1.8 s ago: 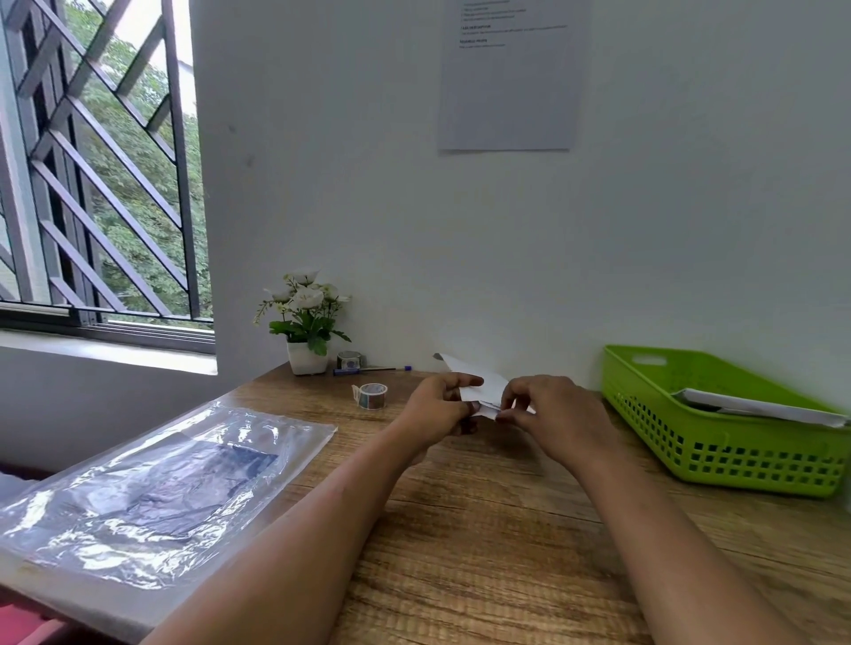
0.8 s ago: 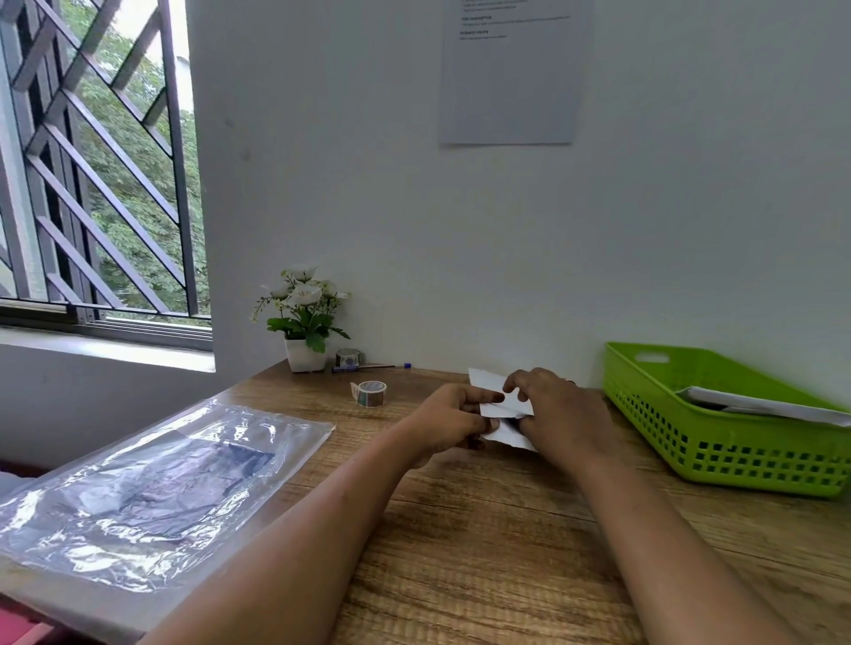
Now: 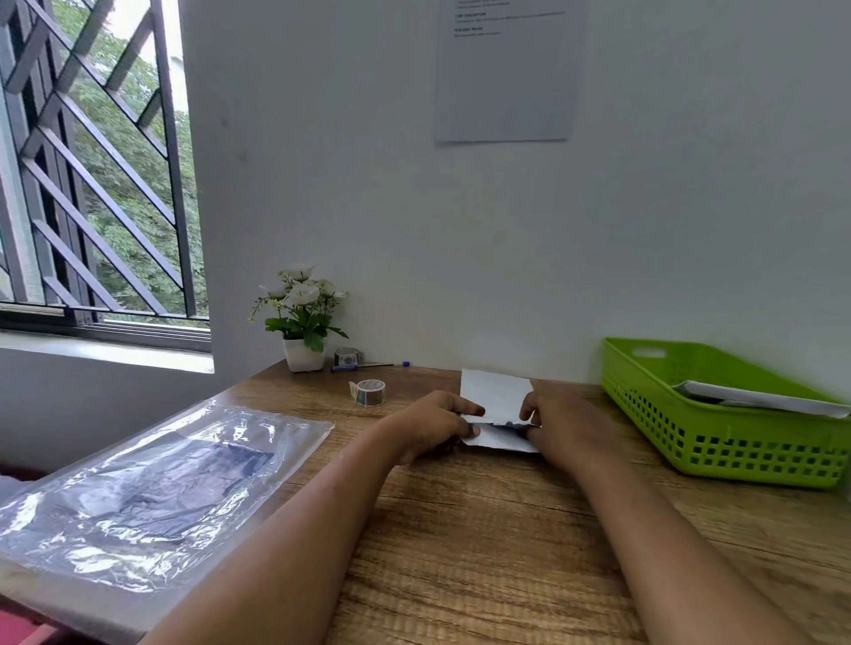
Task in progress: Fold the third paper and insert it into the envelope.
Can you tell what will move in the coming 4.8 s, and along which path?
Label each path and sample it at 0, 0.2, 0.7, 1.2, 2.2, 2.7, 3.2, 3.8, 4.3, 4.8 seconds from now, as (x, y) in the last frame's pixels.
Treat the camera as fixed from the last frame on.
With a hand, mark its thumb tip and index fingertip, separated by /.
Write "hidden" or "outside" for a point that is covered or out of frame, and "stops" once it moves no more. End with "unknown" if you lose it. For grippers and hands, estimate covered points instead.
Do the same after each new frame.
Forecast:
white envelope: (497, 404) (499, 405) (494, 406) (491, 410) (487, 387) (488, 387) (484, 383) (492, 384) (495, 381) (475, 362)
left hand: (471, 432)/(482, 412) (465, 432)/(485, 412) (456, 426)/(472, 426) (475, 433)/(462, 436) (475, 390)/(476, 384) (464, 377)/(466, 379) (442, 363)/(444, 365) (458, 379)/(484, 369) (468, 374)/(481, 365) (406, 337)/(418, 341)
right hand: (530, 426)/(519, 413) (528, 430)/(511, 418) (502, 449)/(505, 443) (510, 440)/(515, 443) (504, 390)/(492, 389) (508, 376)/(508, 379) (509, 373)/(512, 378) (495, 380)/(515, 389) (503, 376)/(511, 385) (557, 358)/(573, 346)

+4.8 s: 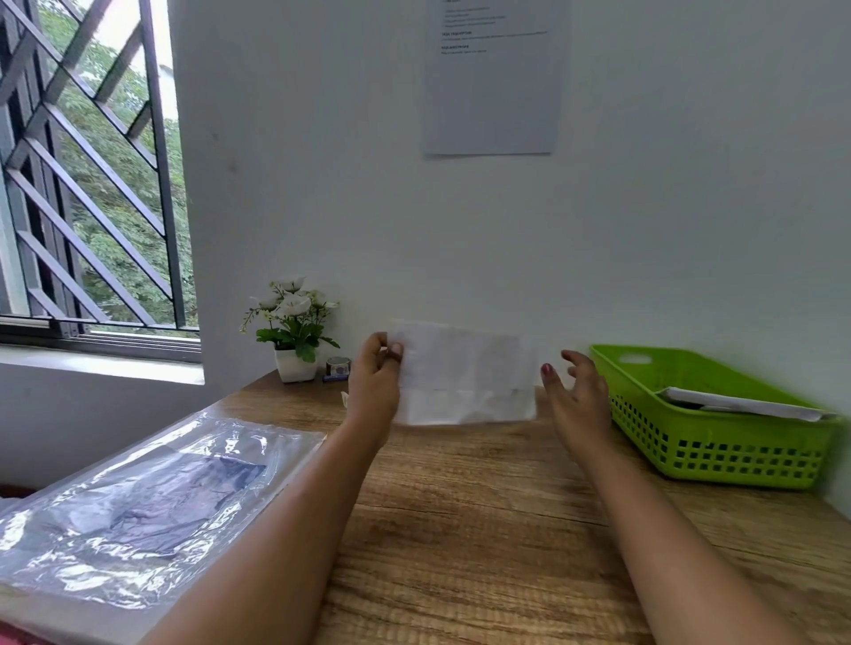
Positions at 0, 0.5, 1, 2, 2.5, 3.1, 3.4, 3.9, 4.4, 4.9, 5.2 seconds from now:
white envelope: (463, 375) (480, 421) (477, 455) stops
roll of stamp stickers: (362, 401) (363, 400) (365, 400) (421, 387) (487, 407) (391, 408) (375, 396) (362, 399) stops
small stamp sticker: hidden hidden hidden hidden hidden (509, 385) (510, 386) (517, 388) (488, 401) (500, 402) (540, 409)
left hand: (397, 347)/(408, 351) (383, 399)/(396, 384) (353, 408)/(350, 392) (441, 398)/(422, 392) (503, 422)/(482, 416) (385, 403)/(386, 404) (381, 412)/(373, 401) (468, 414)/(468, 368) (479, 404)/(475, 372) (487, 409)/(481, 366) (519, 426)/(516, 383)
right hand: (545, 366)/(561, 354) (567, 401)/(559, 395) (556, 429)/(539, 396) (506, 413)/(490, 400) (502, 387)/(495, 395) (517, 395)/(506, 380) (518, 387)/(509, 380) (522, 390)/(524, 377) (497, 397)/(497, 394) (511, 404)/(502, 393) (553, 410)/(541, 396)

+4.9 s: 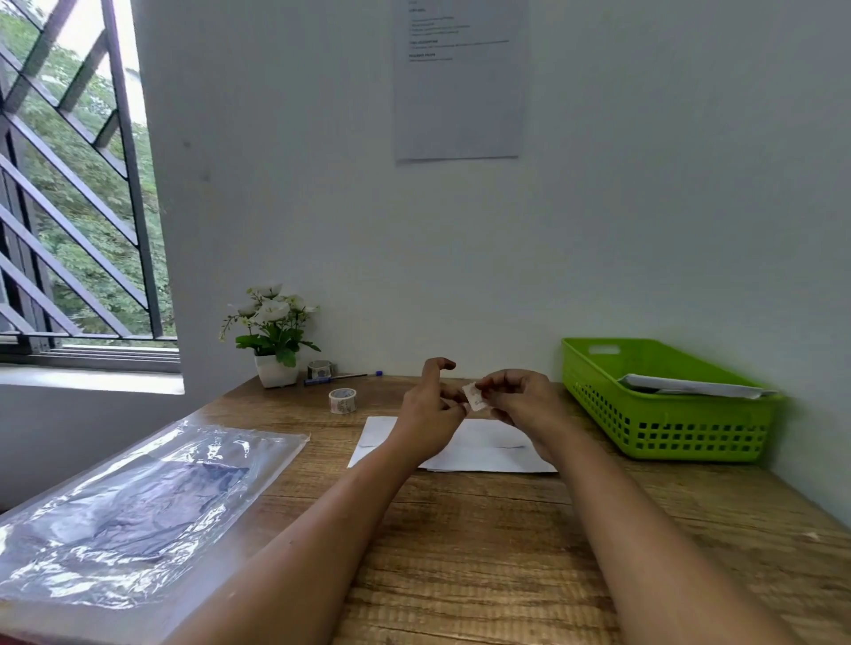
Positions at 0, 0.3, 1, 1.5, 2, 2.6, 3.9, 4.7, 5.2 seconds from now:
small stamp sticker: (475, 396) (515, 401) (530, 418) (525, 424) (526, 426) stops
left hand: (463, 404)/(456, 363) (493, 418)/(490, 377) (501, 431)/(511, 419) (497, 438)/(519, 421) (500, 437)/(517, 420) (496, 440)/(513, 418) (493, 442)/(507, 419) (493, 440)/(507, 416) (493, 435)/(506, 417)
right hand: (486, 398)/(476, 388) (526, 402)/(514, 388) (540, 415)/(532, 411) (532, 429)/(529, 425) (534, 432)/(528, 429) (537, 428)/(528, 427) (543, 422)/(518, 424) (563, 430)/(534, 439) (550, 427)/(507, 422)

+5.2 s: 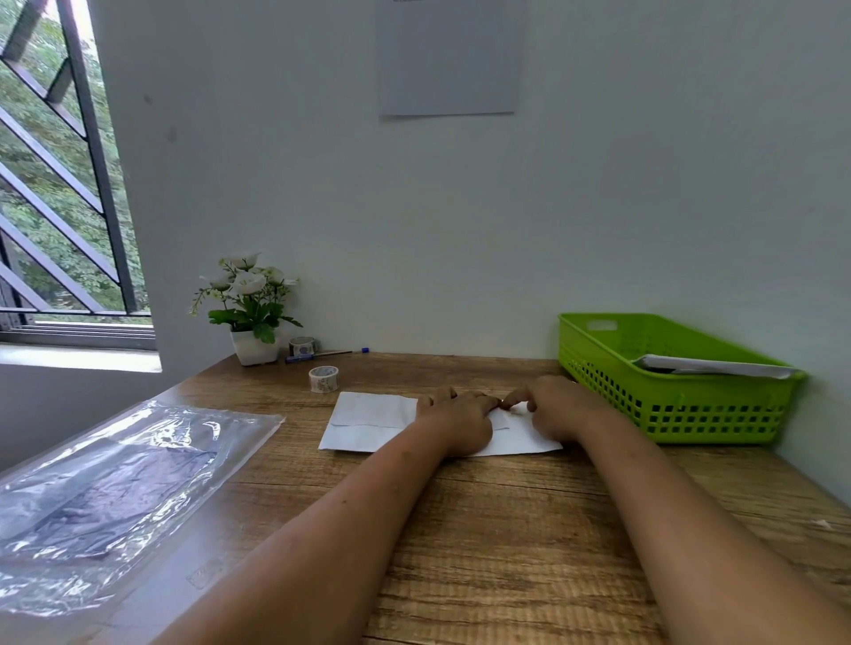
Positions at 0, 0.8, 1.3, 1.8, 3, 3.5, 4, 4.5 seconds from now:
white envelope: (411, 422) (411, 422) (411, 422) (411, 422) (439, 361) (504, 297) (583, 264) (708, 262)
small stamp sticker: (515, 410) (515, 410) (515, 410) (515, 410) (506, 352) (509, 305) (513, 250) (635, 284)
left hand: (482, 415)/(497, 396) (482, 419)/(506, 402) (482, 414)/(509, 415) (482, 413)/(508, 417) (361, 320)/(346, 317) (480, 331)/(466, 305) (522, 280)/(524, 284) (644, 342)/(606, 335)
right hand: (543, 407)/(497, 401) (546, 406)/(527, 412) (509, 417)/(524, 420) (531, 421)/(530, 420) (518, 381)/(523, 371) (506, 321)/(502, 318) (620, 298)/(598, 271) (760, 337)/(748, 314)

